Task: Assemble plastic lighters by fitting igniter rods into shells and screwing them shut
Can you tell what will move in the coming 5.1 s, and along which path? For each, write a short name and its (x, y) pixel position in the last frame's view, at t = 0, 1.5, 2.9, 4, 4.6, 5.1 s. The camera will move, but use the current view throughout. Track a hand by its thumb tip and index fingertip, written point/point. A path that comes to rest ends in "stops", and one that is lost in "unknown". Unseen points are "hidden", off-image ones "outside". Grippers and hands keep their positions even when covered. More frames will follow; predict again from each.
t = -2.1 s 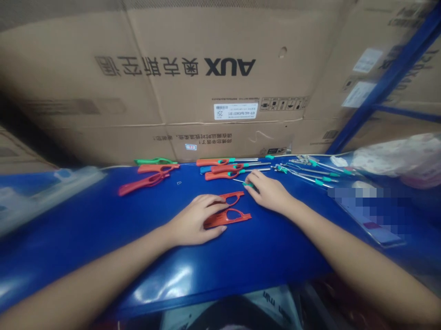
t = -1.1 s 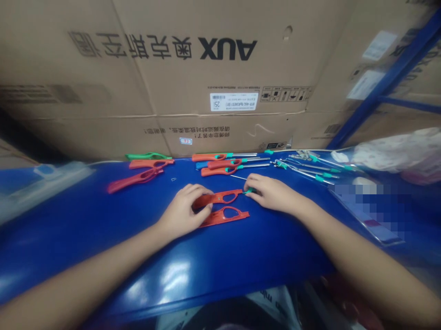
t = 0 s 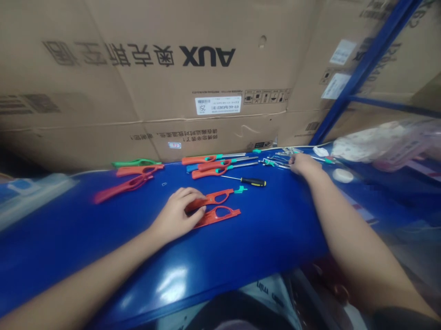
orange lighter shell half: (216, 216) (216, 216) (216, 216) (216, 216) (216, 216) (208, 202)
metal igniter rod with wires: hidden (228, 197) (226, 188) (231, 181) stops
left hand: (204, 208)/(208, 203) (204, 205)/(204, 193) (202, 199)/(202, 195) (200, 198)/(204, 195) (201, 201)/(205, 201) (206, 212)/(207, 200)
right hand: (292, 168)/(289, 165) (232, 198)/(230, 202) (234, 187)/(231, 191) (241, 181)/(238, 181) stops

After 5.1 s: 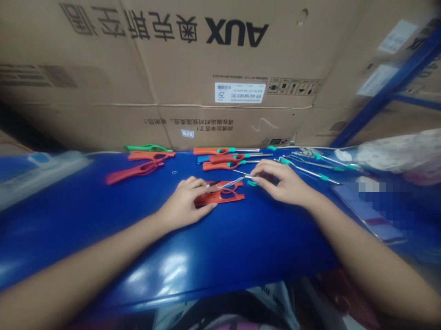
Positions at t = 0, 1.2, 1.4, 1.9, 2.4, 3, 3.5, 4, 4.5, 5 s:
metal igniter rod with wires: (245, 178) (235, 198) (234, 200) (230, 202) (229, 207) (228, 210) (239, 202) (245, 191) (246, 190) (246, 195)
left hand: (216, 206)/(218, 193) (218, 204)/(222, 199) (219, 204)/(223, 201) (221, 208)/(225, 205) (224, 210)/(222, 212) (221, 205)/(227, 215) (219, 207)/(229, 205) (217, 198)/(223, 193) (217, 197)/(223, 196) (214, 195)/(222, 191)
right hand: (255, 179)/(252, 180) (238, 201)/(233, 196) (237, 203)/(233, 198) (237, 204)/(233, 201) (238, 207)/(232, 206) (233, 212)/(235, 210) (236, 206)/(250, 207) (245, 195)/(252, 192) (246, 193)/(255, 193) (243, 198)/(252, 196)

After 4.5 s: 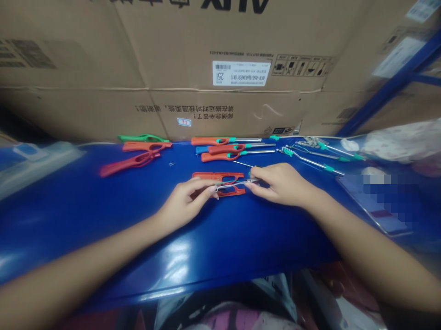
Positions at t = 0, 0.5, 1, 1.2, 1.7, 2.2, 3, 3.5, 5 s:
metal igniter rod with wires: (247, 182) (246, 188) (246, 181) (246, 180) (246, 181) (246, 189) (242, 193) (241, 193) (238, 191)
right hand: (246, 185)/(256, 185) (244, 191)/(253, 188) (244, 186)/(252, 182) (246, 183)/(253, 180) (246, 183)/(252, 179) (244, 192)/(252, 188) (244, 193)/(251, 196) (242, 191)/(249, 194) (237, 193)/(234, 193)

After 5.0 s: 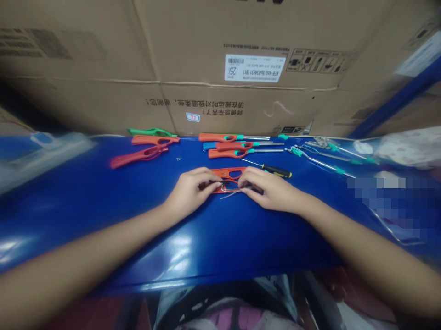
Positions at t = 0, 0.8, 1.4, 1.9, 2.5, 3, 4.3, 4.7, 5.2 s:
right hand: (244, 191)/(241, 191) (244, 189)/(244, 188) (246, 190)/(245, 189) (246, 189)/(244, 190) (250, 185)/(249, 188) (248, 186)/(248, 190) stops

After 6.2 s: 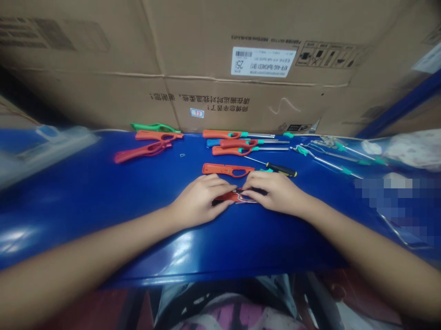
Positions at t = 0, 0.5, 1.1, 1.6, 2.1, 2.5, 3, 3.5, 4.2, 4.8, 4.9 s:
orange lighter shell half: (230, 196) (233, 199) (237, 199) (231, 189) (230, 188) (230, 187) (230, 186) (230, 186) (230, 186) (227, 189) (226, 190)
metal igniter rod with wires: (249, 200) (250, 202) (247, 201) (262, 191) (259, 190) (257, 190) (256, 190) (256, 189) (259, 189) (252, 190) (251, 190)
left hand: (233, 201)/(240, 191) (236, 203)/(242, 196) (238, 203)/(241, 198) (229, 195)/(232, 191) (228, 193)/(231, 187) (228, 193)/(232, 187) (228, 192)/(233, 187) (229, 191)/(234, 186) (230, 191)/(236, 185) (230, 194)/(237, 191) (231, 195)/(236, 193)
right hand: (244, 193)/(244, 194) (249, 191)/(249, 194) (244, 194)/(247, 195) (259, 182)/(260, 184) (260, 189)/(258, 190) (256, 189)/(257, 190) (255, 190)/(256, 190) (256, 185)/(258, 188) (256, 186)/(260, 189) (247, 193)/(246, 192) (246, 193)/(246, 192)

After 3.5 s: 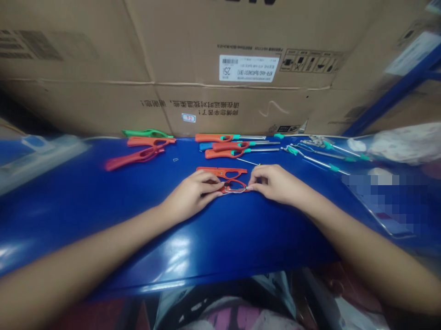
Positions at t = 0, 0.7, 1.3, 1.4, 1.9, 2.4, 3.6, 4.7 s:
metal igniter rod with wires: (249, 190) (252, 190) (244, 191) (243, 191) (242, 191) (242, 191) (239, 193) (245, 191)
left hand: (222, 193)/(227, 188) (223, 193)/(229, 187) (223, 197)/(230, 193) (224, 197)/(229, 195) (226, 198)/(225, 197) (224, 194)/(227, 196) stops
right hand: (249, 187)/(251, 189) (249, 187)/(253, 190) (240, 194)/(239, 193) (239, 195)/(239, 193) (239, 195)/(238, 194) (239, 195)/(239, 193) (239, 191)/(240, 192) (240, 186)/(241, 182)

